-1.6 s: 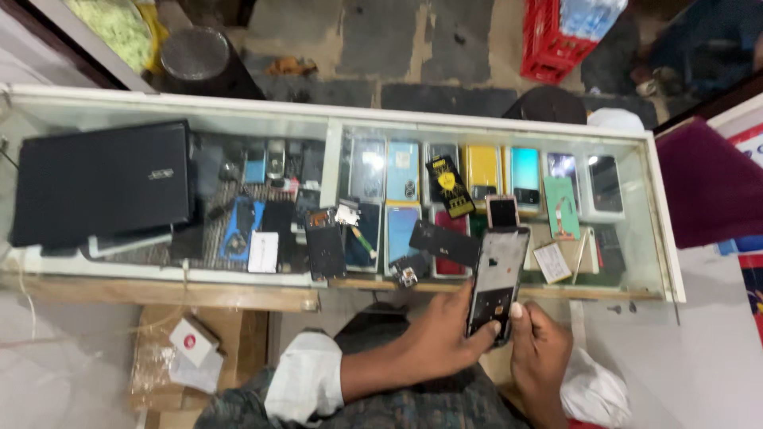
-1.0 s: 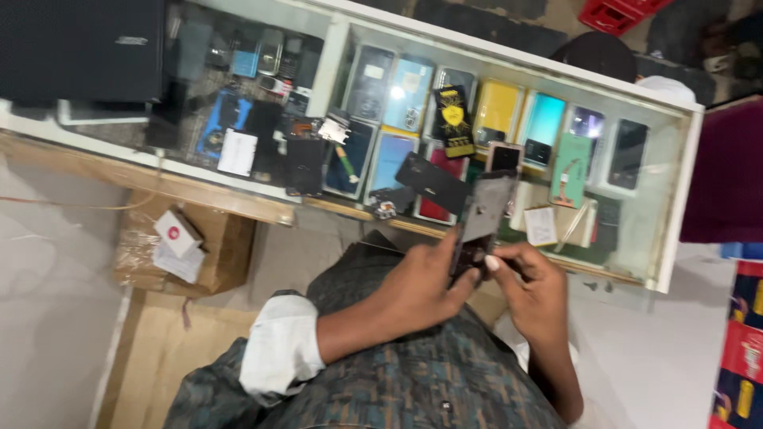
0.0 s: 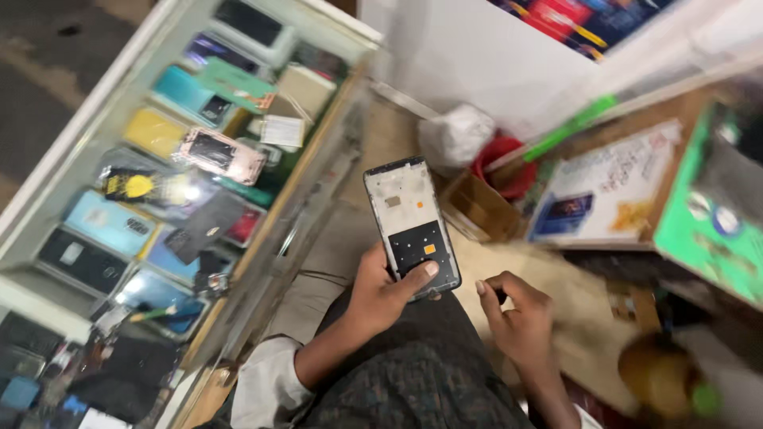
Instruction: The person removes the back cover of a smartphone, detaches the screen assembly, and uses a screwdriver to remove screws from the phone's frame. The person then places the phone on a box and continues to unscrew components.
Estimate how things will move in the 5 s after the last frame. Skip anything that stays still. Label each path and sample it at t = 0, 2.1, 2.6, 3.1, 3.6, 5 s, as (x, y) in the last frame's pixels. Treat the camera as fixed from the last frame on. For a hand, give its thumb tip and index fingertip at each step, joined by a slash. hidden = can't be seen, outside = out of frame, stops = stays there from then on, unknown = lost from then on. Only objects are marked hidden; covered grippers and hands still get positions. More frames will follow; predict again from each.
stripped smartphone frame: (412, 226) outside outside outside outside outside
left hand: (432, 266)/(429, 250) outside outside outside outside outside

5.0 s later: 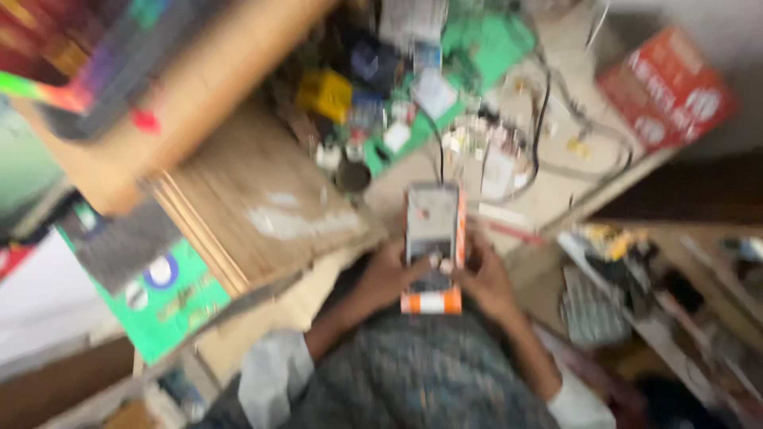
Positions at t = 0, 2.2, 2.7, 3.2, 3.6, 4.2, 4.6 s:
stripped smartphone frame: (432, 236) (367, 328) outside outside outside outside outside
flat orange and white Mercury box: (434, 253) (386, 342) outside outside outside outside outside
yellow screwdriver: hidden hidden (225, 256) (193, 224) (153, 367) outside outside
left hand: (434, 260)/(436, 249) (373, 368)/(381, 336) outside outside outside outside outside

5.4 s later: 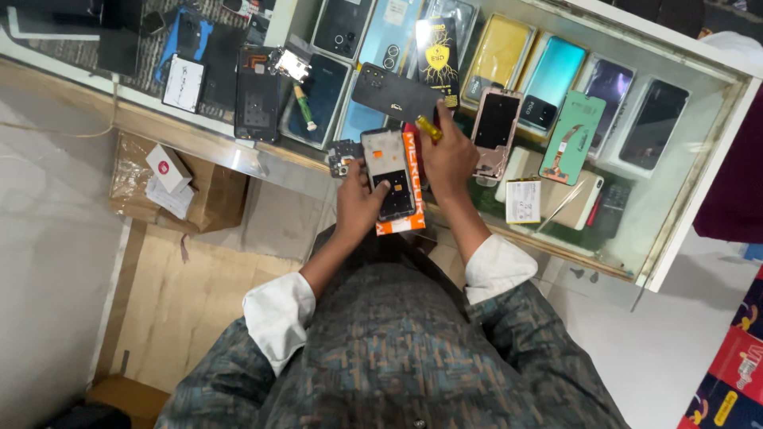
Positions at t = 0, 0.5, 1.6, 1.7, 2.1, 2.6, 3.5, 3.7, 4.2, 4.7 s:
stripped smartphone frame: (389, 175) (428, 172) (435, 171) (435, 174) (436, 173) (440, 166) (428, 173) stops
flat orange and white Mercury box: (402, 181) (412, 179) (436, 177) (437, 178) (437, 178) (442, 175) stops
yellow screwdriver: (428, 127) (455, 196) (449, 191) (472, 205) (465, 252) (453, 248) (438, 259) stops
left hand: (386, 183)/(370, 160) (413, 186)/(401, 148) (404, 170)/(404, 147) (407, 174)/(405, 149) (435, 179)/(410, 122) (443, 175)/(426, 154) (434, 188)/(425, 169) (434, 190)/(425, 171) (436, 191)/(418, 184) (437, 191)/(421, 184)
right hand: (420, 127)/(439, 103) (439, 191)/(452, 179) (428, 188)/(466, 179) (456, 191)/(471, 189) (460, 232)/(461, 215) (447, 229)/(446, 213) (432, 241)/(441, 230) (433, 237)/(439, 229) stops

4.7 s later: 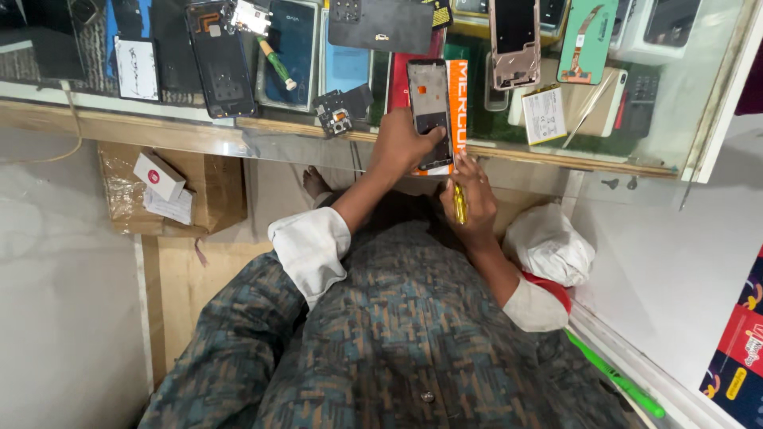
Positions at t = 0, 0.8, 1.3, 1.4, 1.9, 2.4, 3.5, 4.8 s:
yellow screwdriver: (459, 200) (459, 195) (455, 185) (457, 185) (456, 178) (459, 189) (459, 187) (457, 176)
right hand: (450, 176)/(455, 168) (451, 169)/(456, 162) (449, 165)/(454, 158) (449, 163)/(454, 157) (450, 162)/(455, 155) (451, 161)/(459, 148) (451, 160)/(456, 154) (449, 149)/(456, 142)

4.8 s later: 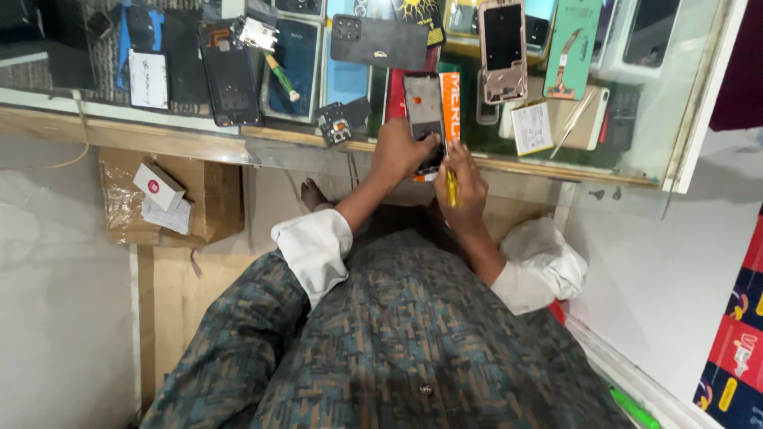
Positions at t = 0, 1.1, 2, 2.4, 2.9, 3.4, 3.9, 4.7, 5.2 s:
yellow screwdriver: (451, 186) (452, 183) (450, 147) (452, 143) (455, 152) (450, 136) (453, 149) (453, 130) (454, 140)
right hand: (444, 160)/(450, 153) (441, 153)/(448, 145) (441, 138)/(448, 128) (440, 131)/(448, 119) (443, 129)/(450, 119) (441, 124)/(447, 117) stops

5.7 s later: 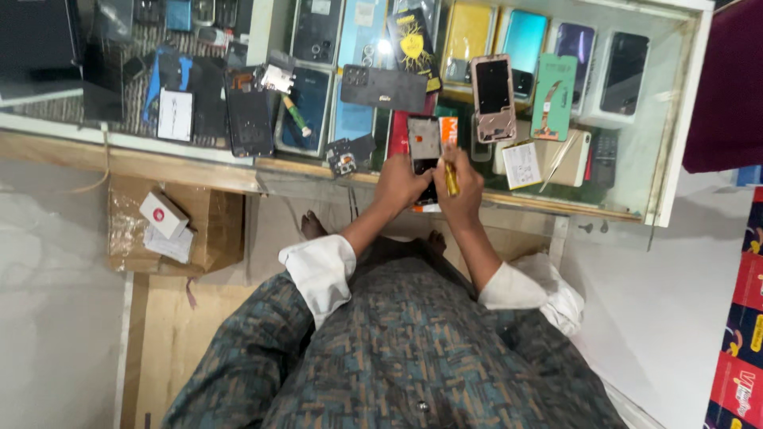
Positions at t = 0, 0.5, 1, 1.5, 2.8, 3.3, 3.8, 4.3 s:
yellow screwdriver: (451, 178) (448, 161) (448, 160) (450, 169) (445, 171) (445, 179) (440, 158) (440, 165)

